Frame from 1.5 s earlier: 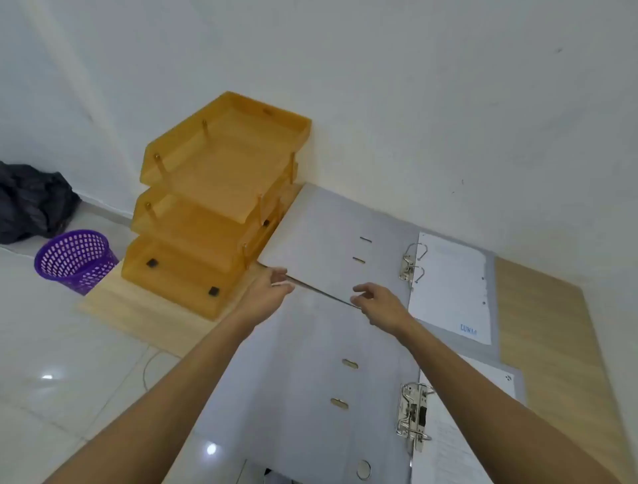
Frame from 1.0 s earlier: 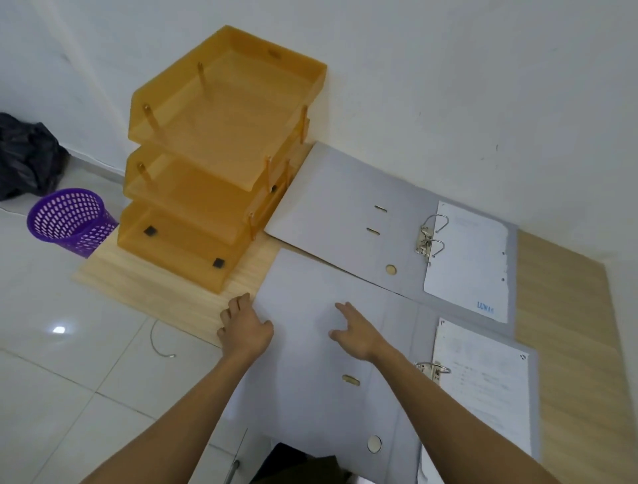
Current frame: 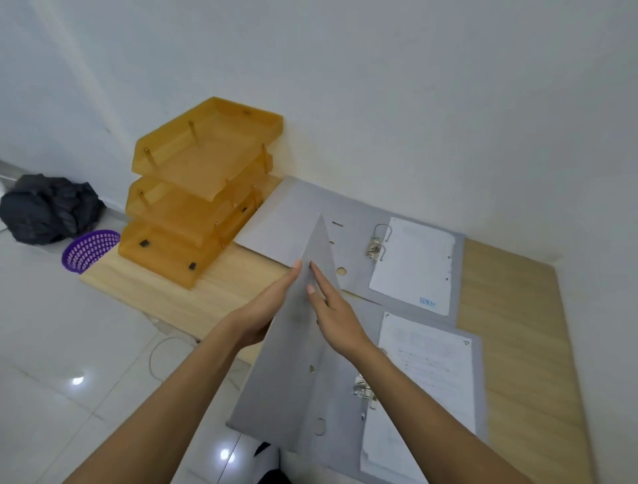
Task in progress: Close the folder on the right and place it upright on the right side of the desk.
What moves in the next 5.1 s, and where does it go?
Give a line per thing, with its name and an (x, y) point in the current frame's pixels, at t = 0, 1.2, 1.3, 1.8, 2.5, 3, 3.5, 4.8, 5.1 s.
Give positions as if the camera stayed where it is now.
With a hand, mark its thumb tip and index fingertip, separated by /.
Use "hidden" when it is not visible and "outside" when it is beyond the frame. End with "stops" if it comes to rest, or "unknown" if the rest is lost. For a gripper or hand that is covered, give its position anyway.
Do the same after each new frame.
grey lever arch binder: (351, 367) (404, 396) (403, 399) (404, 403) (470, 368) (538, 332) (593, 319) (605, 281) (600, 293)
left hand: (305, 263)/(328, 276) (391, 382)/(362, 365) (402, 385)/(364, 366) (386, 351)/(386, 368) (510, 333)/(518, 341) (567, 377)/(564, 313) (602, 369)/(599, 295) (600, 322)/(595, 289) (584, 311)/(580, 300)
right hand: (308, 282)/(312, 260) (458, 398)/(493, 368) (443, 402)/(466, 368) (430, 396)/(442, 379) (520, 321)/(511, 317) (576, 344)/(612, 320) (626, 368)/outside (623, 335)/(630, 326) (600, 329)/(601, 319)

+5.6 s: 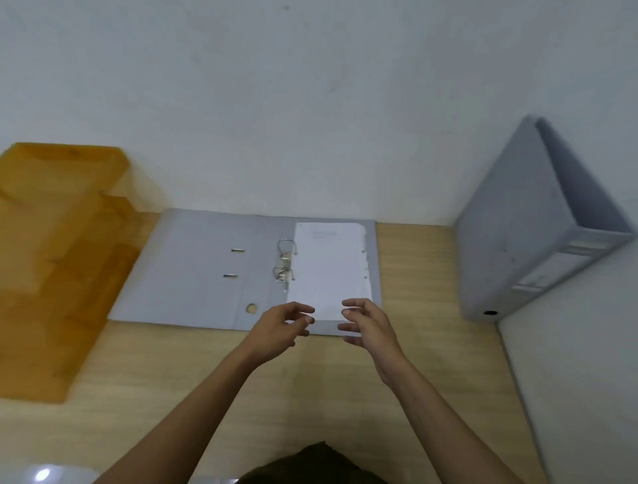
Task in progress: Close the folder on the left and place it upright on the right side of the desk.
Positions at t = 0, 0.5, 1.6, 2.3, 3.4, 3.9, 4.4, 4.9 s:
grey lever arch binder: (255, 272) (255, 272) (269, 293) (236, 304) (319, 296) (340, 317) (346, 322) (362, 300)
left hand: (308, 316)/(314, 311) (196, 331)/(203, 327) (168, 336)/(134, 321) (122, 313)/(126, 288) (286, 295)/(272, 300) (314, 318)/(293, 321) (292, 295)/(304, 321) (349, 273)/(369, 280)
right hand: (347, 312)/(340, 307) (247, 316)/(245, 314) (236, 347)/(246, 328) (164, 310)/(173, 290) (357, 275)/(362, 259) (366, 325)/(375, 290) (363, 331)/(373, 317) (368, 269)/(370, 268)

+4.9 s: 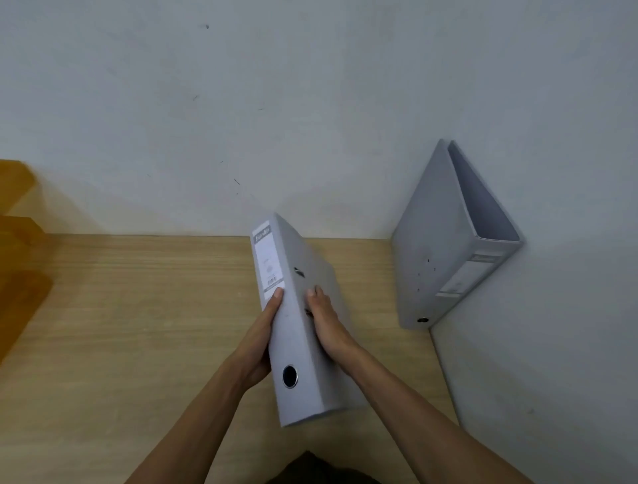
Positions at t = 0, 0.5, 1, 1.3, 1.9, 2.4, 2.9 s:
grey lever arch binder: (302, 317) (336, 276) (392, 278) (418, 267) (428, 241) stops
left hand: (285, 291)/(307, 297) (350, 321)/(338, 276) (388, 349)/(374, 287) (405, 334)/(388, 267) (416, 306)/(398, 247) (415, 299)/(396, 245) (384, 301)/(368, 257)
right hand: (305, 286)/(311, 284) (355, 264)/(349, 242) (412, 318)/(407, 292) (438, 307)/(432, 290) (440, 286)/(442, 285) (438, 281)/(438, 292) (430, 295)/(426, 303)

